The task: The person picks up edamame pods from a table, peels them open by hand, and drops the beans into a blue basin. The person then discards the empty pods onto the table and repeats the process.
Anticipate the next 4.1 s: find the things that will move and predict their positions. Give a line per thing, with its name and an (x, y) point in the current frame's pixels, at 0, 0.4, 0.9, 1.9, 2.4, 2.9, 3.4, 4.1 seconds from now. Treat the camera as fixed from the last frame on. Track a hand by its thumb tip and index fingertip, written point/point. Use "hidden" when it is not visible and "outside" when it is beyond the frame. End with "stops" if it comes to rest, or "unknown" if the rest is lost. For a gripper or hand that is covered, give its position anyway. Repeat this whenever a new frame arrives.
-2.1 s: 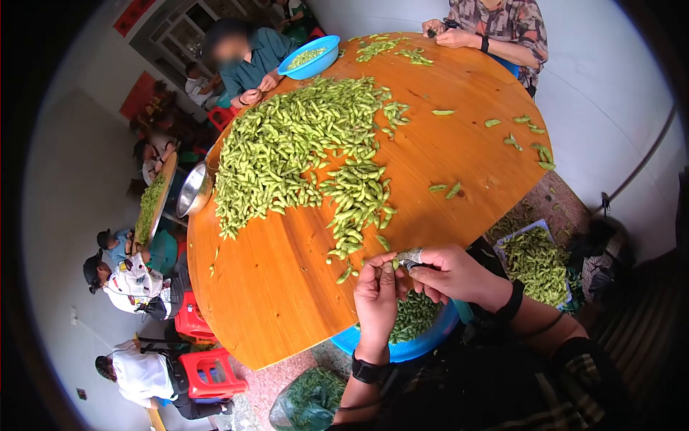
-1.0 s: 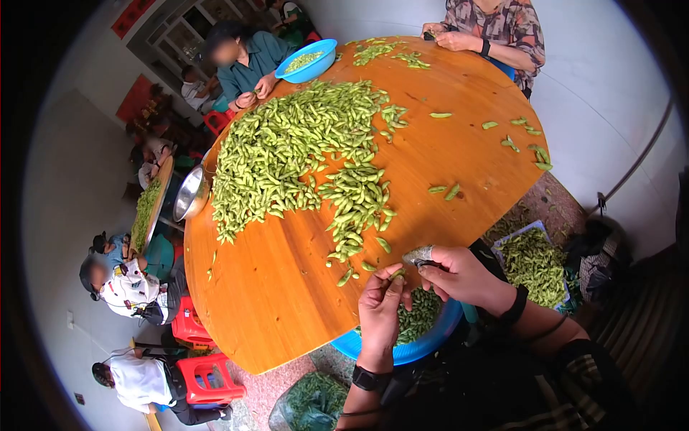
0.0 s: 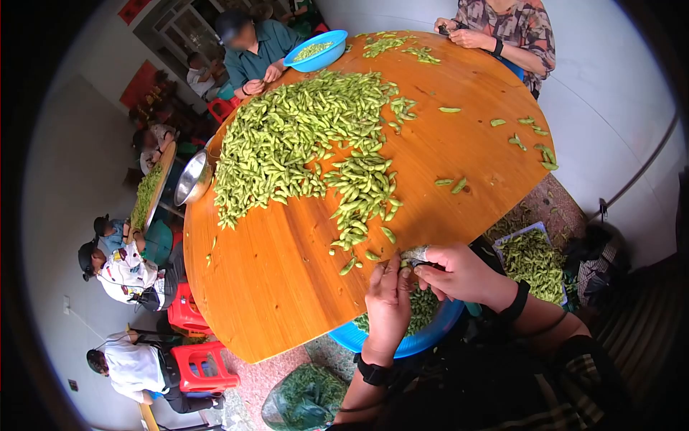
small black shelling tool: (427, 265) (428, 271) (423, 273) (421, 272) (420, 267) (410, 275) (410, 267) (442, 207)
green edamame pod: (405, 266) (407, 269) (404, 268) (402, 267) (401, 266) (390, 267) (389, 260) (424, 199)
left hand: (405, 272)/(399, 252) (408, 274)/(393, 245) (402, 277)/(397, 251) (405, 274)/(402, 254) (402, 274)/(402, 255) (381, 266)/(392, 255) (385, 272)/(391, 250) (411, 305)/(423, 290)
right hand: (418, 269)/(416, 276) (419, 274)/(427, 286) (415, 279)/(411, 280) (414, 279)/(412, 283) (412, 270)/(405, 268) (405, 280)/(398, 274) (403, 272)/(391, 264) (437, 211)/(434, 216)

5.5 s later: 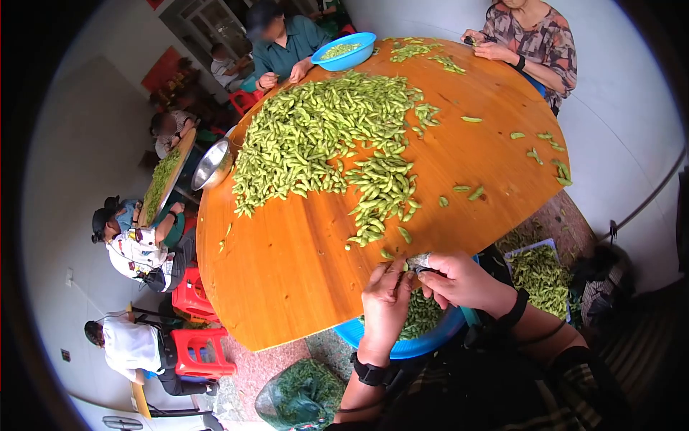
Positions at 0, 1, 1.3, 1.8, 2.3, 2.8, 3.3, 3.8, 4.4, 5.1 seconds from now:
small black shelling tool: (427, 270) (411, 270) (406, 265) (412, 266) (414, 262) (414, 259) (425, 241) (466, 212) (473, 211) (451, 237)
green edamame pod: (407, 266) (401, 271) (396, 266) (396, 270) (394, 268) (398, 262) (404, 246) (454, 219) (450, 227) hidden
left hand: (407, 274)/(404, 257) (399, 274)/(400, 264) (387, 272)/(391, 257) (385, 270)/(390, 263) (380, 273)/(386, 261) (389, 271)/(387, 260) (386, 277)/(394, 269) (380, 275)/(377, 269) (408, 247)/(408, 233) (433, 244)/(431, 223)
right hand: (422, 276)/(417, 280) (408, 276)/(400, 272) (403, 272)/(392, 270) (408, 273)/(399, 272) (407, 270)/(402, 271) (399, 270)/(408, 274) (410, 252)/(418, 254) (461, 218)/(469, 214) (464, 217)/(469, 217) (447, 241)/(443, 249)

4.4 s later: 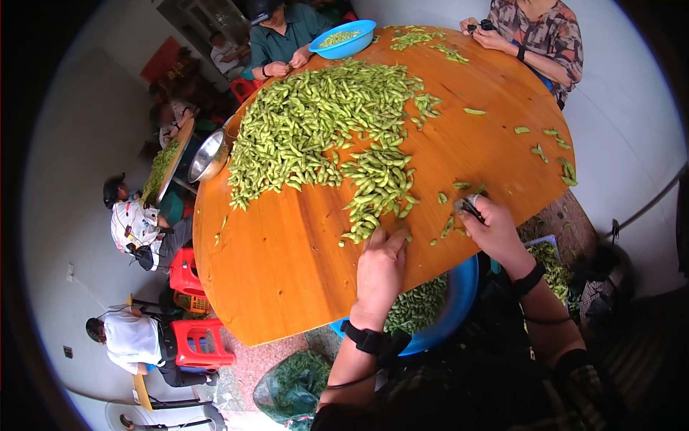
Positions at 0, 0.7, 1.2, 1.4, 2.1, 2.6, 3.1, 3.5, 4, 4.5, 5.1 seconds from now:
small black shelling tool: (473, 210) (449, 238) (442, 242) (439, 239) (441, 239) (479, 210) (439, 229) (432, 243) (426, 240) stops
green edamame pod: hidden (429, 234) (424, 243) (421, 241) (425, 241) (461, 185) stops
green edamame pod: hidden hidden hidden hidden hidden hidden (415, 223) (414, 236) (410, 240) stops
left hand: (403, 246)/(404, 232) (429, 245)/(427, 223) (422, 249)/(419, 236) (420, 245)/(422, 234) (397, 256)/(399, 251) (410, 208)/(411, 194) (416, 230)/(412, 222) (412, 245)/(409, 235) (410, 248)/(409, 242) stops
right hand: (462, 216)/(468, 216) (444, 242)/(440, 250) (435, 248)/(432, 253) (435, 246)/(428, 247) (437, 248)/(425, 240) (476, 213)/(483, 213) (432, 232)/(430, 240) (426, 247)/(428, 257) (424, 247)/(420, 253) (421, 251)/(421, 260) (422, 251)/(416, 254)

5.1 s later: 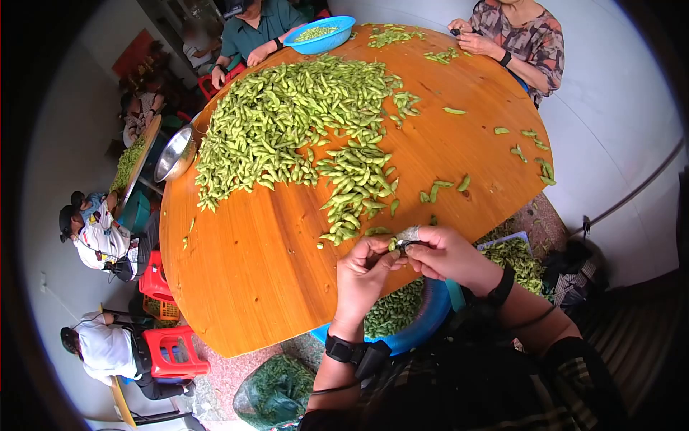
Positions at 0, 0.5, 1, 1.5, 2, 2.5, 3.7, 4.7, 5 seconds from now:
small black shelling tool: (413, 245) (408, 252) (470, 194) (424, 241) (424, 257) (418, 250) (414, 237) (408, 242) (413, 242)
green edamame pod: (393, 245) (387, 248) (449, 195) hidden hidden hidden hidden hidden hidden
green edamame pod: hidden hidden hidden (403, 235) (404, 247) (397, 246) (390, 237) (383, 243) (399, 247)
left hand: (393, 253)/(392, 243) (379, 251)/(379, 244) (368, 261)/(369, 249) (400, 252)/(400, 232) (403, 259)/(400, 236) (401, 258)/(398, 243) (388, 246)/(387, 230) (385, 246)/(384, 246) (394, 249)/(396, 253)
right hand: (409, 252)/(402, 255) (404, 255)/(396, 247) (467, 196)/(470, 203) (421, 248)/(418, 257) (420, 262)/(427, 273) (413, 256)/(414, 264) (405, 244)/(400, 242) (395, 255)/(414, 247) (402, 253)/(419, 247)

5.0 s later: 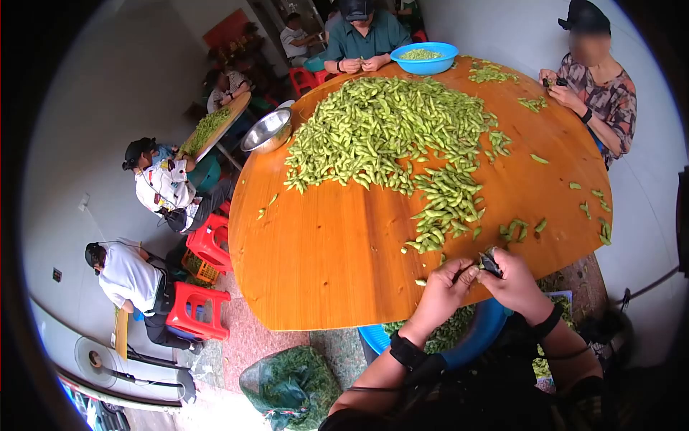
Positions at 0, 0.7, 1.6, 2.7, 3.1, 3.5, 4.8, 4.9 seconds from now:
small black shelling tool: (490, 265) (489, 262) (479, 267) (475, 268) (483, 259) (480, 270) (544, 241) (550, 239)
green edamame pod: (477, 266) (468, 268) (466, 269) (462, 264) (469, 257) (465, 266) (533, 236) (539, 234)
left hand: (473, 267)/(473, 272) (461, 261)/(464, 256) (465, 264)/(473, 254) (465, 263)/(473, 248) (462, 261)/(470, 253) (464, 260)/(468, 249) (451, 315)/(443, 311) (460, 325)/(457, 320)
right hand: (479, 272)/(494, 271) (479, 270)/(492, 266) (475, 274)/(482, 267) (473, 273)/(476, 265) (477, 263)/(484, 262) (473, 273)/(481, 267) (537, 247)/(547, 248) (547, 240)/(554, 241)

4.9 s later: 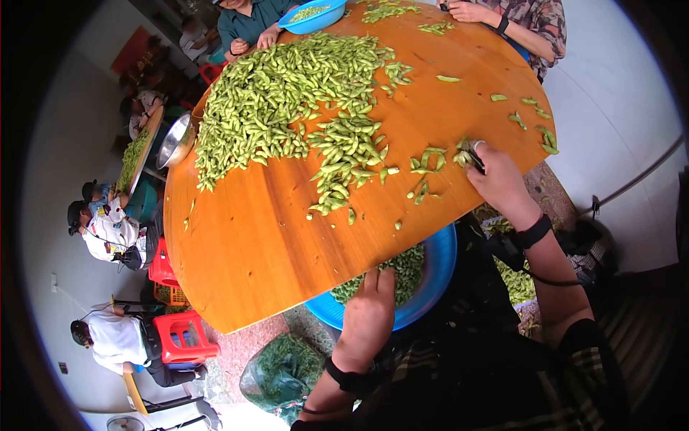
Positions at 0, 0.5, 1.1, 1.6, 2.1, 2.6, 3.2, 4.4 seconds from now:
small black shelling tool: (475, 161) (488, 163) (489, 165) (485, 161) (480, 158) (476, 168) (495, 191) (426, 199)
left hand: (391, 282)/(384, 277) (410, 195)/(406, 193) (373, 233)/(366, 230) (367, 238)/(363, 235) (377, 218)/(367, 205) (392, 178)/(386, 177) (394, 213)/(379, 190) (367, 197)/(374, 186)
right hand: (471, 163)/(481, 162) (479, 165)/(488, 164) (481, 164)/(488, 165) (394, 209)/(393, 198) (478, 162)/(485, 156) (473, 171)/(478, 168) (488, 191)/(496, 189) (418, 206)/(406, 195)

